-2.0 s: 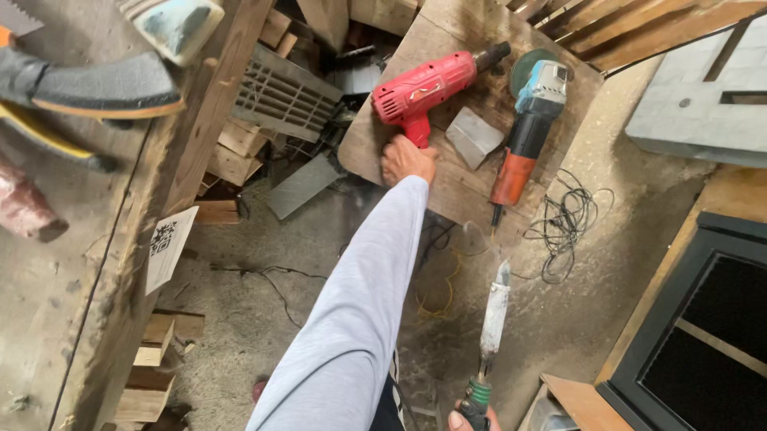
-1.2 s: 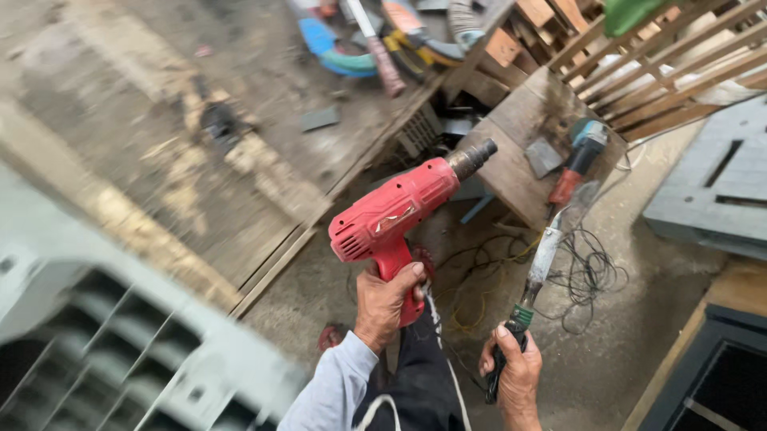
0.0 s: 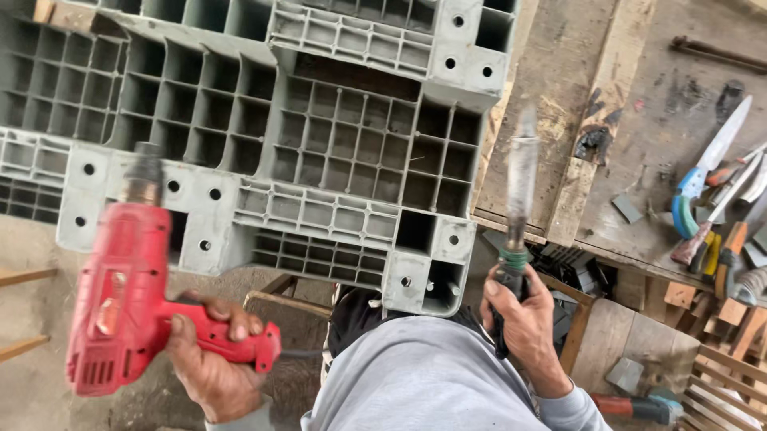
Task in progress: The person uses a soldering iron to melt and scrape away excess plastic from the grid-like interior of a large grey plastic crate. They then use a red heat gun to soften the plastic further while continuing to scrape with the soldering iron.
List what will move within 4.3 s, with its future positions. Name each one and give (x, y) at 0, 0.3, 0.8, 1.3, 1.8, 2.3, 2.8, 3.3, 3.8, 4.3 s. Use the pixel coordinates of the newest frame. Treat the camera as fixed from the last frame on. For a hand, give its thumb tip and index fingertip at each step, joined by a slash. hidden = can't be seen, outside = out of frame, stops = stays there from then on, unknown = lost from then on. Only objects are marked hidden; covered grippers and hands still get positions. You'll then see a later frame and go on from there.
red heat gun: (126, 293) (180, 252) (176, 129) (191, 114) (200, 127) (218, 137) (209, 132) stops
soldering iron with green and black handle: (516, 233) (476, 219) (461, 168) (416, 144) (380, 106) (357, 97) (356, 91) stops
left hand: (175, 322)/(196, 295) (233, 296)/(238, 276) (195, 163)/(201, 179) (191, 146)/(200, 162) (218, 161)/(222, 175) (249, 155)/(260, 170) (238, 145)/(258, 161) (242, 144)/(262, 159) stops
right hand: (489, 284)/(492, 275) (459, 270)/(462, 262) (437, 216)/(446, 212) (406, 180)/(416, 179) (390, 139)/(398, 137) (366, 129)/(375, 129) (368, 123)/(376, 126) stops

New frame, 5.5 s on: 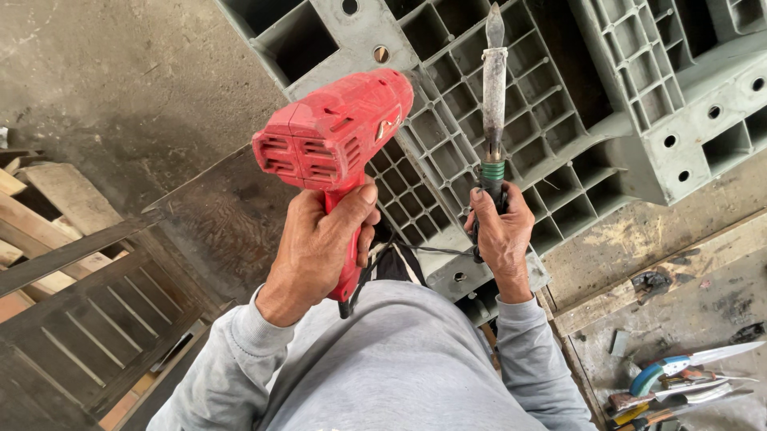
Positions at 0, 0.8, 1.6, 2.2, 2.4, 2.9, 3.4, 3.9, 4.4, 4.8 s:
red heat gun: (338, 129) (344, 129) (321, 128) (321, 129) (321, 129) (316, 124) (313, 123) (311, 122) (313, 124) (319, 124)
left hand: (368, 188)/(373, 197) (370, 188)/(373, 203) (337, 179)/(354, 183) (336, 178)/(352, 182) (336, 177)/(352, 183) (322, 173)/(341, 182) unknown

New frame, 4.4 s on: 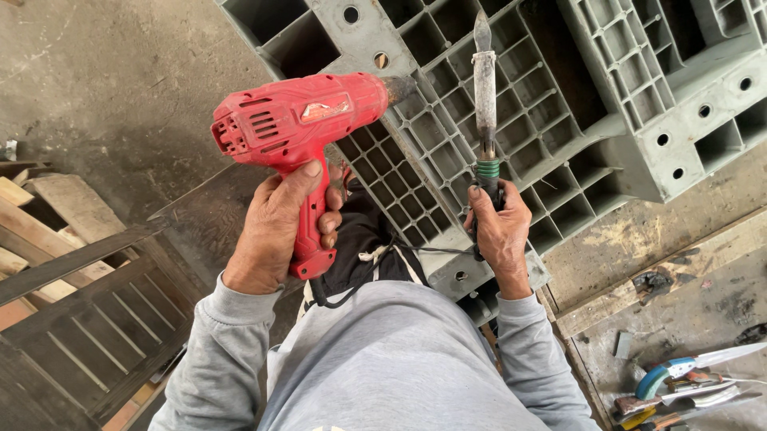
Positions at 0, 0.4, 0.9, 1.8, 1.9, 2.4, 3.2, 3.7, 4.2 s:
red heat gun: (304, 119) (309, 118) (306, 121) (303, 121) (305, 120) (303, 118) (319, 113) (320, 102) (321, 105)
soldering iron with green and black handle: (487, 140) (488, 141) (487, 138) (491, 135) (491, 135) (490, 135) (498, 153) (518, 186) (516, 241)
left hand: (312, 161)/(334, 173) (319, 165)/(339, 176) (323, 175)/(338, 179) (323, 175)/(333, 181) (325, 175)/(334, 181) (325, 173)/(333, 182) (311, 169)/(314, 185) (293, 155)/(296, 178) (296, 155)/(295, 182)
right hand: (473, 187)/(477, 185) (474, 187)/(477, 184) (475, 186)/(477, 183) (477, 182)/(481, 179) (477, 182)/(481, 179) (475, 182)/(479, 179) (485, 196)/(490, 193) (493, 221)/(497, 225) (496, 281)/(509, 273)

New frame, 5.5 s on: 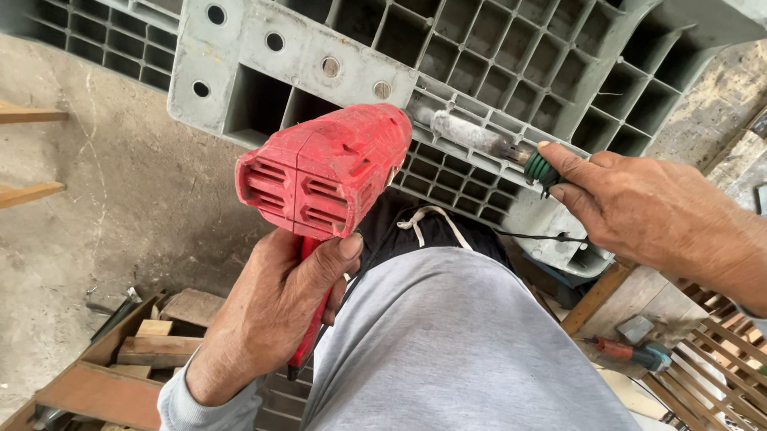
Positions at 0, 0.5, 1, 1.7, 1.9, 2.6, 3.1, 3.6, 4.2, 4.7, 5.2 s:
red heat gun: (332, 168) (334, 162) (339, 157) (338, 177) (336, 184) (330, 191) (330, 192) (326, 193) (332, 180) (345, 177) (348, 182)
soldering iron with green and black handle: (509, 152) (505, 165) (502, 189) (516, 157) (520, 141) (516, 155) (516, 144) (514, 157) (521, 184) stops
left hand: (348, 237)/(342, 267) (347, 234)/(338, 262) (344, 234)/(332, 259) (349, 245)/(343, 276) (354, 253)/(352, 281) (358, 253)/(359, 279) (359, 259)/(362, 280) (356, 258)/(356, 282) (346, 249)/(343, 262) stops
right hand: (556, 193)/(551, 143) (546, 227)/(548, 170) (521, 258)/(530, 198) (567, 210)/(554, 156) (581, 190)/(563, 138) (571, 191)/(559, 156) (572, 188)/(551, 136) (568, 200)/(556, 151) (566, 227)/(567, 194) (575, 212)/(573, 189) (573, 211)/(573, 192)

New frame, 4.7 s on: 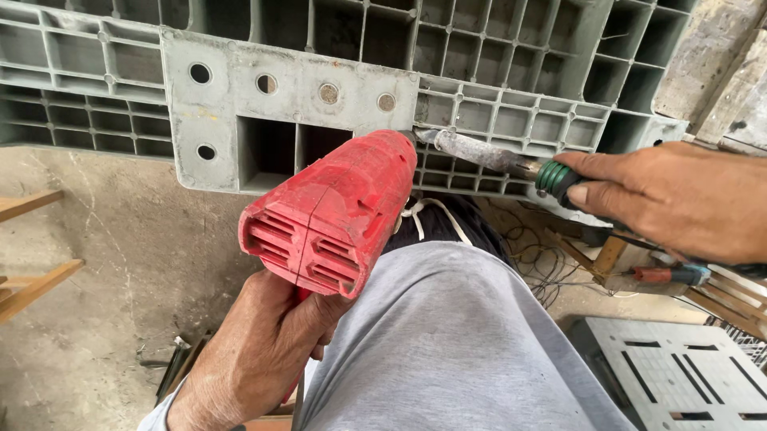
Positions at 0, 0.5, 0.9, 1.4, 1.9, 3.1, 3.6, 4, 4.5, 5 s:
red heat gun: (336, 208) (340, 211) (334, 211) (318, 205) (313, 200) (318, 201) (323, 195) (320, 196) (311, 194) (314, 193)
soldering iron with green and black handle: (521, 166) (523, 164) (519, 167) (514, 186) (495, 194) (507, 171) (523, 150) (521, 159) (519, 163) (518, 156)
left hand: (343, 277)/(349, 289) (348, 278)/(354, 289) (344, 280)/(347, 297) (332, 279)/(336, 279) (336, 272)/(342, 278) (334, 276)/(339, 284) (346, 274)/(345, 286) (349, 274)/(355, 282) (341, 269)/(351, 256) (346, 270)/(352, 269)
right hand: (582, 192)/(577, 165) (580, 190)/(578, 167) (582, 196)/(578, 162) (559, 235)/(559, 191) (529, 252)/(523, 193) (566, 208)/(558, 175) (574, 214)/(568, 162) (576, 221)/(550, 167) (561, 222)/(536, 164) (564, 213)/(545, 162)

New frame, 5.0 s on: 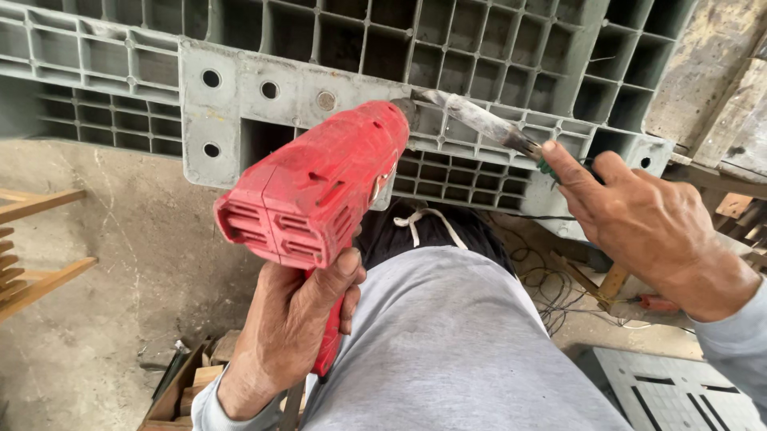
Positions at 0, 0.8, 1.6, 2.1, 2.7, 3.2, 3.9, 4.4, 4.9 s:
red heat gun: (319, 181) (332, 184) (334, 182) (328, 182) (331, 187) (337, 155) (317, 123) (337, 113) (342, 126)
soldering iron with green and black handle: (524, 145) (521, 165) (506, 181) (507, 174) (490, 194) (523, 127) outside (553, 93) (535, 106)
left hand: (350, 254)/(358, 257) (359, 258)/(362, 276) (363, 258)/(363, 272) (361, 259)/(361, 265) (361, 260)/(365, 260) (363, 232)/(381, 208) (371, 201)/(380, 176) (384, 183)/(389, 191) (387, 191)/(392, 206)
right hand: (572, 202)/(551, 151) (554, 212)/(558, 162) (530, 238)/(534, 183) (537, 220)/(539, 172) (515, 244)/(521, 201) unknown

